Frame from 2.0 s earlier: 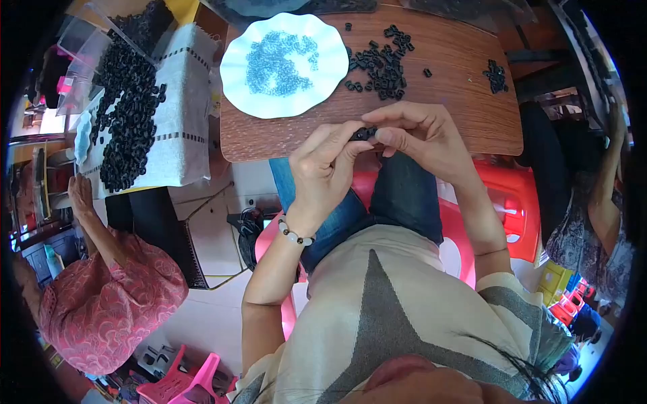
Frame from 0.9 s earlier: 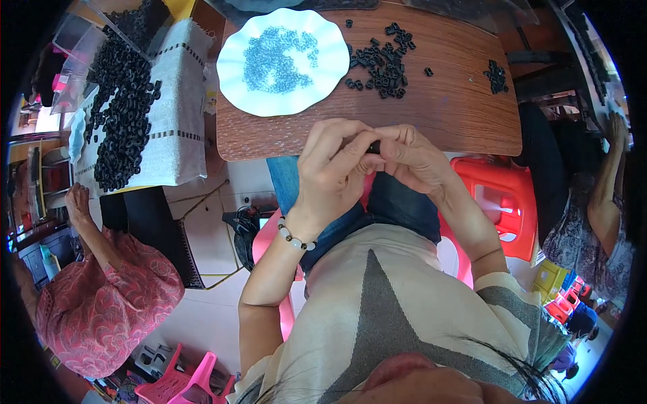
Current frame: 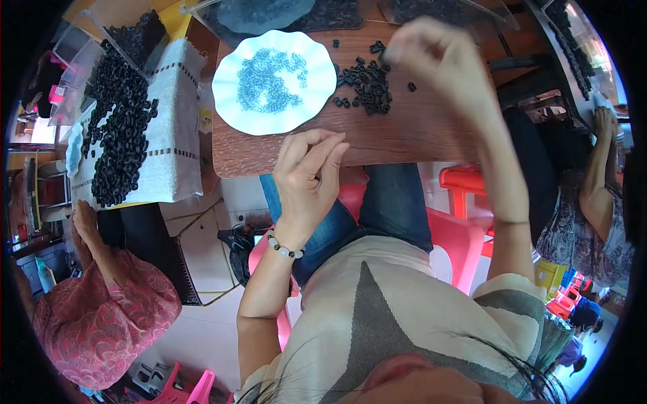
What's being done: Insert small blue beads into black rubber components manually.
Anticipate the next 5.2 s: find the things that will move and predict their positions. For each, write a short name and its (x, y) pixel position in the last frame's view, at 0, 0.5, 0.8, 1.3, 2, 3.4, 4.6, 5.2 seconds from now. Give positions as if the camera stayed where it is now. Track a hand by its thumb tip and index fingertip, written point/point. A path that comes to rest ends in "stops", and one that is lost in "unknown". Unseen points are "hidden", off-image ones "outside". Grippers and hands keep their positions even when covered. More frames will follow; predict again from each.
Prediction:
handful of small black components: hidden hidden hidden hidden hidden (342, 9) hidden (375, 85)
left hand: (348, 151)/(339, 135) (346, 149)/(345, 145) (342, 155)/(341, 150) (342, 153)/(339, 148) (346, 153)/(344, 148) stops
right hand: (393, 55)/(389, 53) (390, 23)/(389, 17) (359, 63)/(359, 54) (360, 79)/(355, 72) outside (325, 23)/(341, 21) (372, 108)/(385, 110) (383, 52)/(359, 59)

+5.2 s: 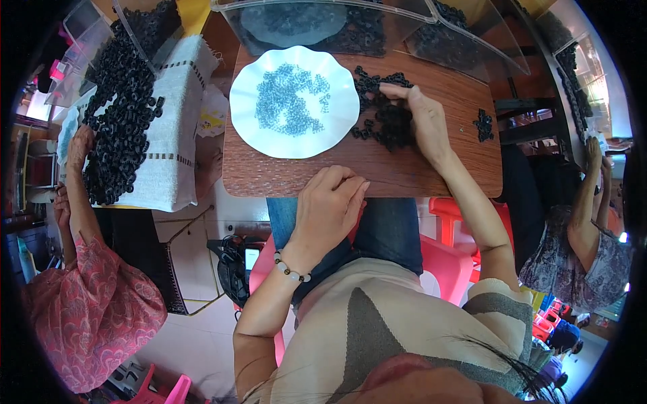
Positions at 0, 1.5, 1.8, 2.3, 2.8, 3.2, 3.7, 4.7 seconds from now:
handful of small black components: (397, 119) (386, 105) (386, 105) (386, 105) (386, 105) (386, 105) hidden hidden
handful of black rubber components: hidden hidden (378, 35) (397, 14) outside (414, 86) (386, 107) (398, 106)
right hand: (411, 89)/(383, 89) (338, 29)/(350, 35) (344, 38)/(363, 43) (365, 1)/(375, 10) outside (397, 74)/(397, 75) (377, 105)/(378, 90) (442, 77)/(423, 74)

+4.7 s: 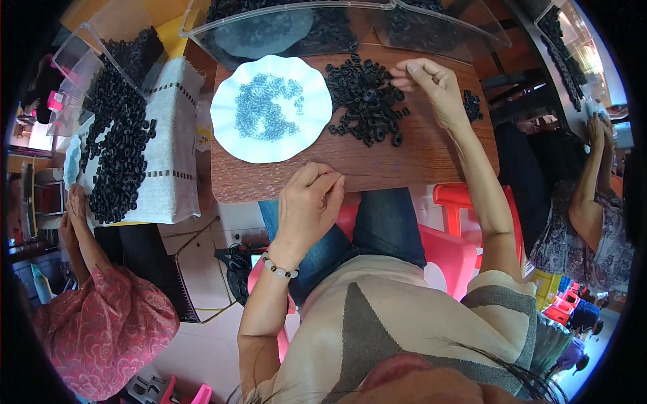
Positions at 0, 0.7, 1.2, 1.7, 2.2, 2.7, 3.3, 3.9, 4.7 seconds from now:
round black rubber component: (396, 139) (397, 141) (351, 173) (333, 170) (332, 168) (330, 165) (322, 165) (283, 164) hidden
small blue bead: hidden hidden hidden hidden hidden hidden (292, 98) (300, 137) (283, 126)
left hand: (340, 183)/(339, 177) (346, 184)/(347, 177) (352, 187)/(348, 160) (335, 176)/(336, 153) (334, 174)/(335, 151) (337, 175)/(334, 150) (333, 172)/(329, 148) (303, 158)/(294, 141) (269, 127)/(282, 150)
right hand: (414, 63)/(396, 63) (398, 150)/(400, 132) (357, 169)/(352, 168) (361, 136)/(357, 125) (349, 133)/(346, 121) (327, 115)/(320, 107) (297, 98)/(299, 95) (301, 129)/(299, 131) (286, 123)/(287, 124)

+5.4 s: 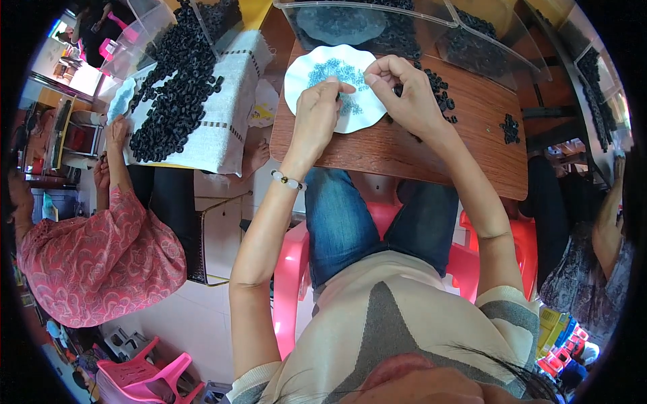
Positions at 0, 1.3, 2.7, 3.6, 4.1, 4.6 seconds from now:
round black rubber component: hidden (384, 151) (402, 163) (403, 167) (403, 166) (410, 170)
small black insert: hidden hidden (447, 123) (410, 165) (408, 164) (417, 170)
left hand: (336, 78)/(349, 93) (382, 158)/(387, 138) (405, 178)/(407, 155) (398, 174)/(407, 157) (390, 172)/(406, 159) (400, 175)/(413, 158)
right hand: (368, 80)/(369, 77) (397, 156)/(398, 147) (448, 128)/(448, 123) (414, 170)/(414, 164) (413, 170)/(413, 165) (424, 166)/(408, 159)

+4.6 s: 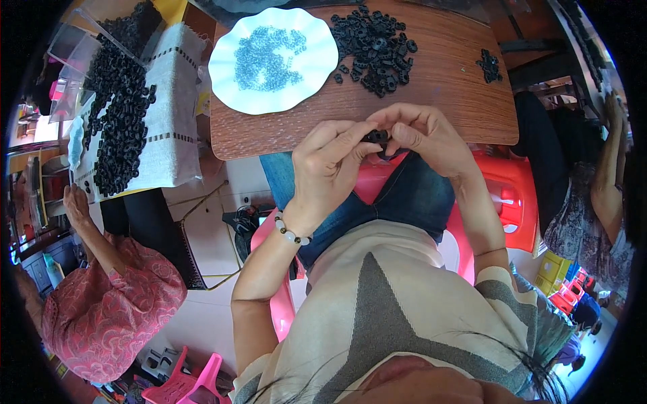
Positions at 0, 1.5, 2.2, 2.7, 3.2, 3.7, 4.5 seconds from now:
round black rubber component: (374, 136) (371, 123) hidden hidden hidden hidden hidden
round black rubber component: (411, 46) (411, 46) (411, 46) (417, 48) (349, 114) (345, 116) (341, 120)
left hand: (364, 144)/(374, 123) (370, 148)/(365, 122) (362, 135)/(359, 132) (360, 133)/(358, 129) (353, 130)/(346, 102) (349, 125)/(345, 103) (347, 126)/(346, 105)
right hand: (390, 130)/(371, 122) (378, 115)/(379, 108) (422, 19)/(421, 13) (418, 50)/(419, 41) (354, 117)/(353, 106) (409, 31)/(415, 33) (359, 78)/(354, 70)

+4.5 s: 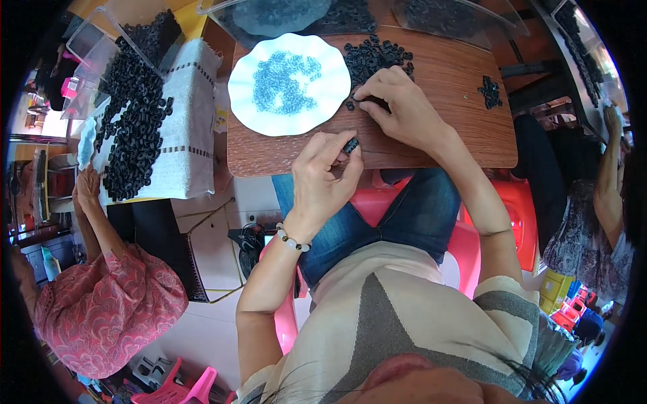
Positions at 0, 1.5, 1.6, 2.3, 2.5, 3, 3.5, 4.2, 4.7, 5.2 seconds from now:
round black rubber component: (351, 145) (329, 128) (329, 128) (342, 135) (343, 135) (344, 135) (349, 138) (355, 140) (361, 147) (361, 147)
small blue bead: hidden (341, 105) (341, 108) (348, 132) (349, 132) hidden hidden hidden hidden hidden
small black insert: hidden hidden hidden hidden hidden hidden (389, 113) (373, 143) stops
left hand: (356, 150)/(355, 131) (336, 138)/(331, 114) (335, 137)/(330, 114) (343, 144)/(344, 123) (344, 144)/(344, 124) (346, 145)/(343, 123) (351, 149)/(348, 128) (358, 153)/(356, 129) (359, 155)/(364, 134) (361, 158)/(365, 135)
right hand: (367, 105)/(363, 97) (349, 105)/(347, 97) (354, 111)/(352, 103) (361, 139)/(355, 125) (358, 138)/(355, 121) (423, 114)/(424, 108) (397, 119)/(397, 104) (381, 143)/(374, 135) stops

